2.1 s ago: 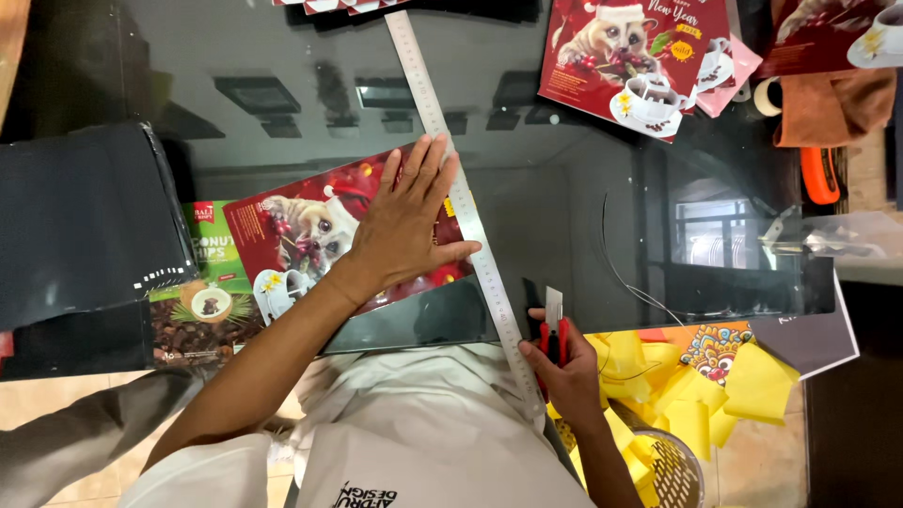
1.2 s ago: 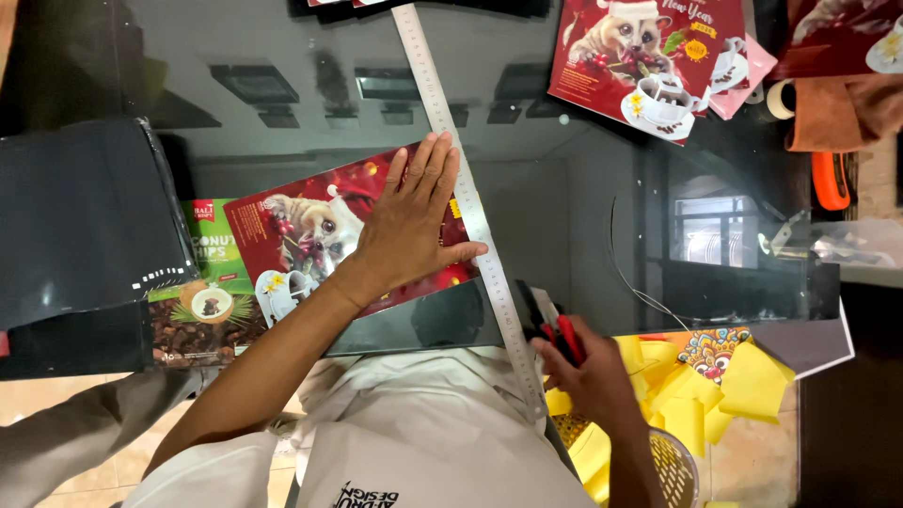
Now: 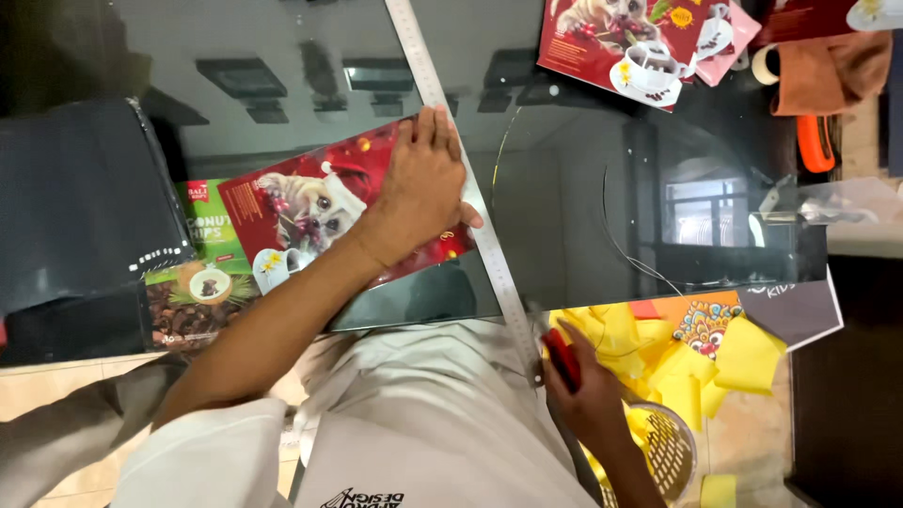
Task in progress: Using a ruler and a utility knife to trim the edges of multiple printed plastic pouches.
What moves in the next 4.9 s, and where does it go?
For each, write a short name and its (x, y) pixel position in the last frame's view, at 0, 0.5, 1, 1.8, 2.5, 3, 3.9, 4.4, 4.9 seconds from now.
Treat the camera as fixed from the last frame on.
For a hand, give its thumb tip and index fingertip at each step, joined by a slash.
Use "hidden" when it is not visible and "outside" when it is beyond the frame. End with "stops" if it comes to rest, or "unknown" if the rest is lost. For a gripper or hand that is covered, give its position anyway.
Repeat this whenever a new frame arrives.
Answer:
steel ruler: (468, 190) (492, 199) (432, 215) (432, 203) (427, 199) (429, 199) (439, 214) (439, 214) (470, 204)
red utility knife: (560, 356) (587, 292) (524, 318) (523, 315) (523, 274) (401, 96) (600, 328) (721, 340) (576, 285)
red Christmas coffee pouch: (346, 212) (358, 229) (357, 213) (358, 211) (357, 213) (360, 206) (363, 217) (358, 204) (361, 309)
left hand: (487, 224)/(454, 121) (392, 203)/(400, 157) (389, 163)/(381, 99) (431, 192)/(383, 90) (436, 211)/(383, 90) (438, 211)/(390, 93) (474, 186)/(437, 75) (625, 315)/(611, 336) (446, 339)/(440, 286)
right hand: (549, 362)/(557, 330) (554, 318)/(566, 292) (501, 334)/(513, 306) (496, 331)/(514, 300) (505, 291)/(518, 272) (414, 126)/(397, 77) (577, 341)/(596, 315) (670, 334)/(682, 339) (549, 315)/(559, 294)

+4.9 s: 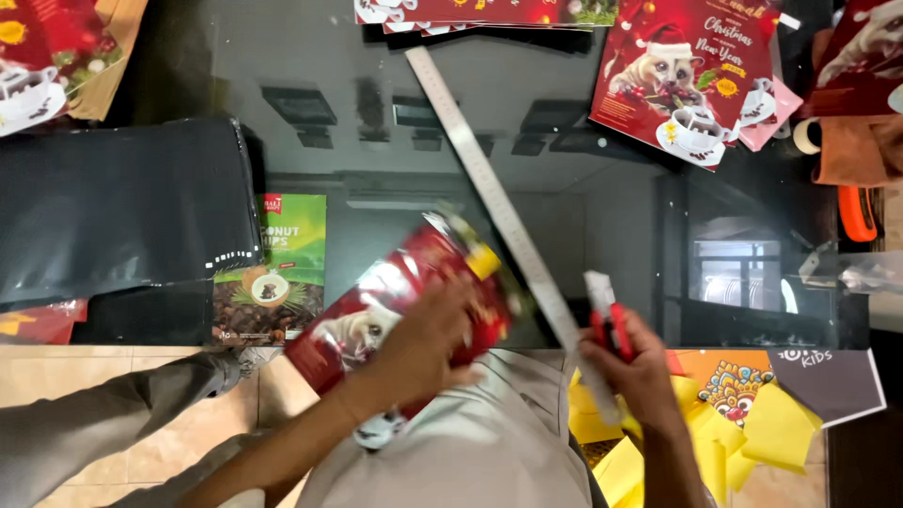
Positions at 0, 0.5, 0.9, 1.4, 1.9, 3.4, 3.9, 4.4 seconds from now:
steel ruler: (514, 236) (534, 222) (495, 237) (490, 226) stops
red utility knife: (610, 322) (626, 307) (576, 335) (573, 342) (568, 345) (573, 310) (473, 116) (540, 321)
red Christmas coffee pouch: (402, 325) (395, 232) (409, 233) (416, 208) stops
left hand: (481, 362)/(480, 310) (321, 205)/(293, 152) (440, 197)/(444, 140) (488, 209)/(468, 121) (490, 210)/(462, 116) (492, 221)/(460, 115) (488, 233)/(463, 119) (494, 227)/(466, 112)
right hand: (581, 349)/(592, 329) (596, 327)/(606, 300) (546, 353)/(557, 322) (544, 353)/(558, 331) (540, 358)/(556, 334) (552, 321)/(563, 307) (480, 139)/(468, 94) (536, 361)/(541, 315)

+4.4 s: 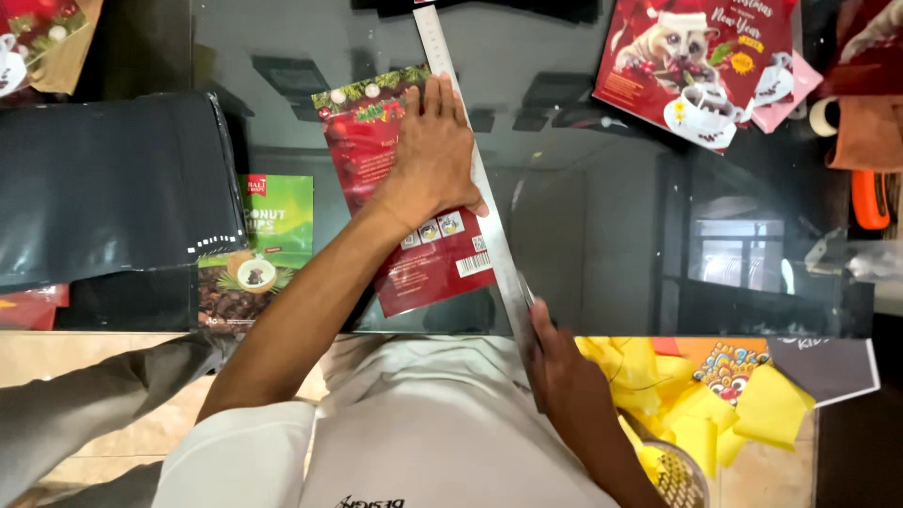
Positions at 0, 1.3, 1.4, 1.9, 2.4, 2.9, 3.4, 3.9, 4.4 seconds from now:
steel ruler: (484, 209) (520, 212) (516, 207) (518, 208) (522, 214) (483, 221) (484, 217) (483, 209) (482, 209)
red utility knife: (532, 310) (632, 304) (631, 292) (633, 301) (626, 303) (571, 336) (564, 342) stops
red Christmas coffee pouch: (406, 192) (402, 341) (511, 322) (727, 57) stops
red Christmas coffee pouch: outside outside outside outside (392, 238) (357, 225) (369, 216) stops
left hand: (486, 213)/(457, 90) (408, 392)/(448, 386) (453, 270)/(484, 249) (562, 14)/outside (466, 301)/(481, 277) (460, 239)/(454, 151) (494, 233)/(476, 149) (496, 233)/(473, 143) (497, 230)/(469, 142)
right hand: (527, 351)/(533, 304) (608, 318)/(616, 313) (610, 317)/(618, 315) (609, 315)/(610, 306) (592, 324)/(607, 292) (540, 351)/(557, 319) (533, 355)/(549, 326) stops

